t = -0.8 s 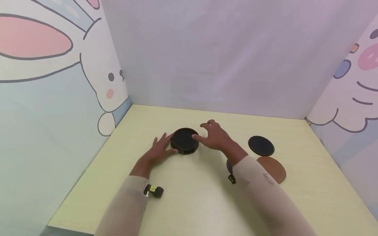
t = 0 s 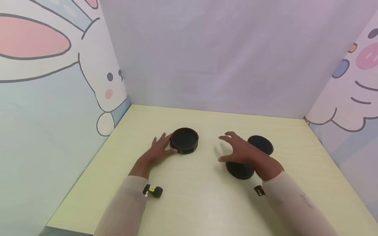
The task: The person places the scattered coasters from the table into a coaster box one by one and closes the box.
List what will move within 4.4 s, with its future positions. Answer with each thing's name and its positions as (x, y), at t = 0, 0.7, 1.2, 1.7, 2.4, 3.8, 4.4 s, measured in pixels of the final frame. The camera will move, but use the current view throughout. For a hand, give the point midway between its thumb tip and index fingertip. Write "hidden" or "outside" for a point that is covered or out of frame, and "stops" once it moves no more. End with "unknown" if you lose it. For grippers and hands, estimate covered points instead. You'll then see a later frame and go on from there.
black round coaster: (240, 167) (241, 166) (242, 167) (242, 166) (241, 167) (234, 155) (223, 146)
right hand: (220, 150) (236, 162) (239, 165) (238, 169) (238, 173) (233, 160) (221, 149)

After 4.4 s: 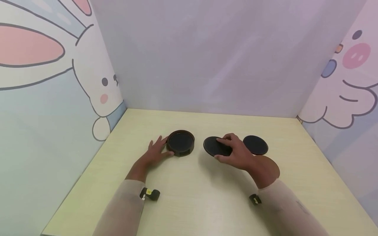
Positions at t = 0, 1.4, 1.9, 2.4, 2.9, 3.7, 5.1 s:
black round coaster: (218, 147) (185, 135) (180, 139) stops
right hand: (217, 149) (186, 135) (179, 139) (177, 140) (186, 132) (216, 128) (251, 145)

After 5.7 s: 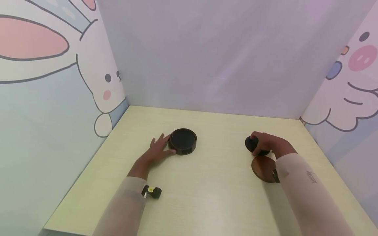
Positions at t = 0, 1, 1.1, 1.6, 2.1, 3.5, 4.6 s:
black round coaster: (258, 146) (257, 143) (257, 142) (253, 136) (243, 130) (204, 133) (182, 137)
right hand: (255, 148) (255, 145) (255, 144) (252, 138) (242, 132) (202, 135) (181, 138)

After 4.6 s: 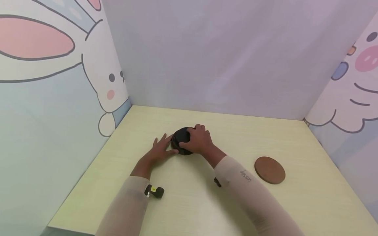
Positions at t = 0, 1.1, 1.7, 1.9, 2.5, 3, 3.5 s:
right hand: (184, 138) (188, 132) (204, 129) (211, 131) (231, 141) (247, 150) (259, 161)

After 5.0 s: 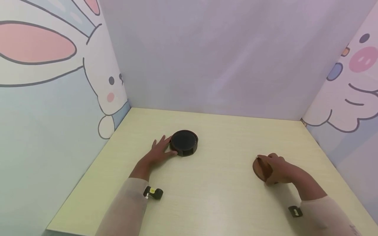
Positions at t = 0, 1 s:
brown round coaster: (266, 169) (259, 153)
right hand: (266, 171) (256, 157)

